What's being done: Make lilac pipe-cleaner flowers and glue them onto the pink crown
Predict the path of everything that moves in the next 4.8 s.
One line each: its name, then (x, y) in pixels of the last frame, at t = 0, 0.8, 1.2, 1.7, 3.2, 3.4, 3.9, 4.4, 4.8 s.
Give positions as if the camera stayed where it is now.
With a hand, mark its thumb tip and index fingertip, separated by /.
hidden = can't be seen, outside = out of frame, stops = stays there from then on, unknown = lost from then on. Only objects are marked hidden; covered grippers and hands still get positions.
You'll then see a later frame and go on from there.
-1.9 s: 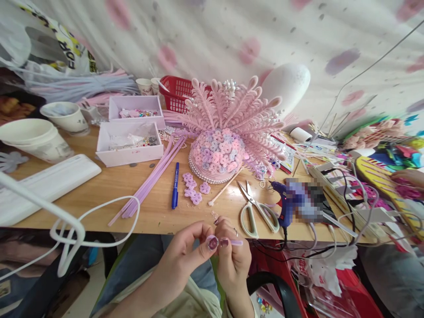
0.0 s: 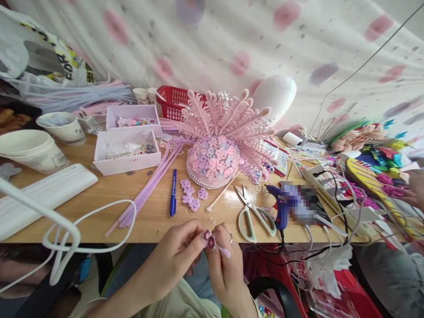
lilac pipe-cleaner flower: (212, 240) (204, 223) (206, 228) (199, 227) (201, 220) (200, 215) (205, 212) stops
left hand: (208, 232)/(202, 253) (195, 227)/(204, 220) (191, 234)/(207, 228) (187, 226)/(197, 231) (195, 233)/(207, 225) (198, 230)/(203, 224) (197, 218)/(199, 222) (202, 202)/(205, 211) (199, 214)/(207, 212)
right hand: (211, 240)/(208, 257) (210, 239)/(209, 221) (208, 239)/(206, 224) (202, 232)/(197, 219) (201, 228)/(191, 209) (202, 227)/(193, 209) (203, 228)/(199, 204) (211, 219)/(214, 197) (211, 218)/(207, 200)

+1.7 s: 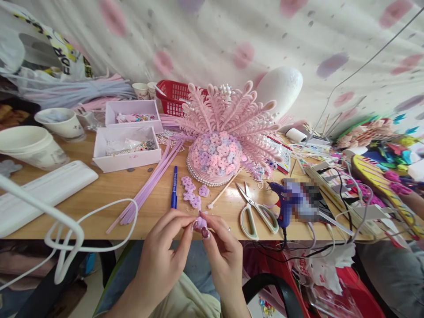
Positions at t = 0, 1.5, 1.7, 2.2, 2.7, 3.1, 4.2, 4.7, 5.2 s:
lilac pipe-cleaner flower: (200, 224) (203, 217) (202, 213) (206, 209) (211, 206) (208, 206) (206, 213) (211, 216) (213, 221)
left hand: (188, 224)/(198, 228) (196, 230)/(209, 223) (199, 228)/(204, 221) (198, 215)/(200, 219) (203, 199)/(206, 208) (201, 211)/(209, 210) (197, 216)/(206, 219) (203, 222)/(209, 229) (215, 216)/(208, 225)
right hand: (203, 229)/(198, 216) (203, 225)/(192, 206) (203, 224)/(195, 206) (205, 225)/(200, 201) (213, 216)/(216, 194) (213, 216)/(209, 197) (213, 221)/(202, 206) (215, 217)/(207, 218) (222, 213)/(212, 223)

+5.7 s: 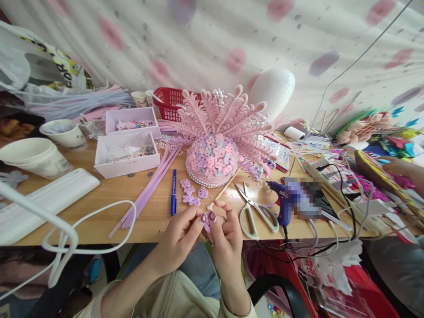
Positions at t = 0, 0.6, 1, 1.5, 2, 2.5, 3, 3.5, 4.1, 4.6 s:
lilac pipe-cleaner flower: (207, 223) (200, 218) (200, 219) (201, 222) (192, 217) (188, 218) (184, 223) (192, 239) (201, 223) (197, 223)
left hand: (205, 216)/(203, 231) (199, 209)/(196, 224) (200, 215)/(198, 230) (199, 215)/(194, 232) (196, 215)/(186, 231) (197, 215)/(192, 219) (190, 214)/(186, 232) (195, 229)/(198, 233) (204, 205)/(197, 208) (198, 204)/(196, 211)
right hand: (213, 215)/(211, 208) (205, 226)/(202, 216) (205, 223)/(201, 220) (205, 228)/(203, 237) (195, 226)/(191, 230) (189, 230)/(185, 226) (185, 232)/(182, 230) (193, 230)/(202, 248) (208, 215)/(206, 235) (194, 231)/(188, 242)

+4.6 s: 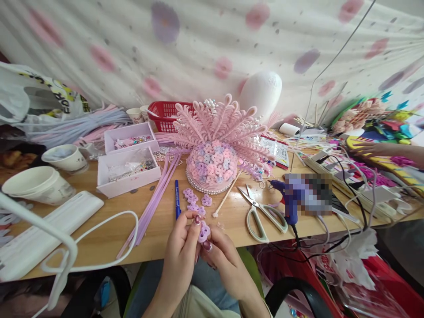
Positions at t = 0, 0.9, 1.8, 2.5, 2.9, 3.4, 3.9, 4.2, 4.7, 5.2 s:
lilac pipe-cleaner flower: (203, 232) (211, 236) (204, 226) (208, 244) (213, 240) (222, 254) (215, 250) (210, 249) (205, 238) (215, 240)
left hand: (202, 214)/(201, 220) (212, 221)/(210, 229) (213, 231)/(207, 243) (208, 232)/(203, 255) (214, 243)/(210, 251) (215, 247)/(215, 249) (207, 245)/(207, 265) (215, 237)/(201, 253) (202, 237)/(203, 253) (209, 244)/(213, 242)
right hand: (201, 241)/(197, 253) (208, 248)/(196, 254) (208, 239)/(211, 257) (211, 232)/(211, 261) (219, 230)/(217, 262) (215, 227)/(217, 262) (219, 235)/(216, 261) (217, 238)/(213, 260) (207, 229)/(211, 252) (220, 226)/(222, 254)

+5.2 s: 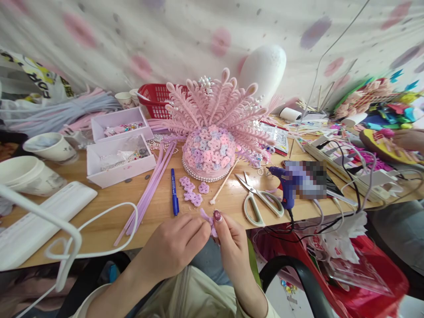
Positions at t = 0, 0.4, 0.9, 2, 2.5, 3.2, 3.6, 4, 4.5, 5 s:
lilac pipe-cleaner flower: (212, 226) (212, 229) (205, 222) (206, 223) (213, 226) (202, 227) (203, 225) (201, 218) (202, 239) (215, 227)
left hand: (205, 231)/(209, 228) (203, 230)/(206, 246) (200, 218)/(196, 240) (204, 219)/(203, 238) (212, 225)/(210, 246) (197, 218)/(199, 239) (200, 219)/(207, 228) (200, 219)/(200, 223) (199, 241)/(194, 237) (208, 242)/(194, 252)
right hand: (217, 213)/(219, 239) (218, 218)/(218, 245) (212, 221)/(205, 235) (216, 217)/(207, 237) (220, 225)/(211, 239) (207, 224)/(204, 246) (207, 222)/(208, 245) (206, 218)/(205, 238) (209, 231)/(206, 238) (222, 217)/(220, 224)

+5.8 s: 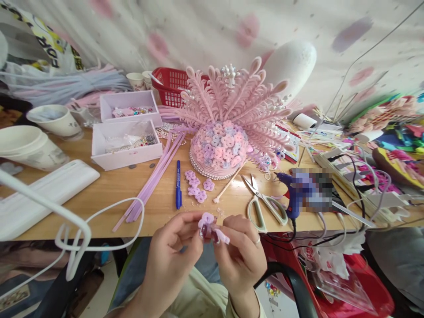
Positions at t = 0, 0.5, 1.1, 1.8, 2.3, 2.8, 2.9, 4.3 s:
lilac pipe-cleaner flower: (207, 223) (202, 212) (190, 218) (217, 218) (238, 233) (261, 226) (261, 226) (258, 231)
white-handled scissors: (260, 200) (259, 199) (261, 207) (243, 255) (235, 250) (258, 242) (258, 240) (253, 245)
left hand: (205, 227)/(208, 219) (202, 216)/(199, 224) (192, 215)/(181, 225) (215, 221)/(212, 210) (231, 235)/(237, 239) (249, 217)/(262, 228) (248, 216)/(262, 228) (250, 225)/(259, 237)
right hand: (216, 232)/(210, 231) (250, 210)/(245, 203) (262, 212)/(268, 214) (237, 299)/(231, 233) (219, 272)/(234, 236) (245, 245)/(257, 233) (245, 244)/(256, 233) (244, 251)/(246, 249)

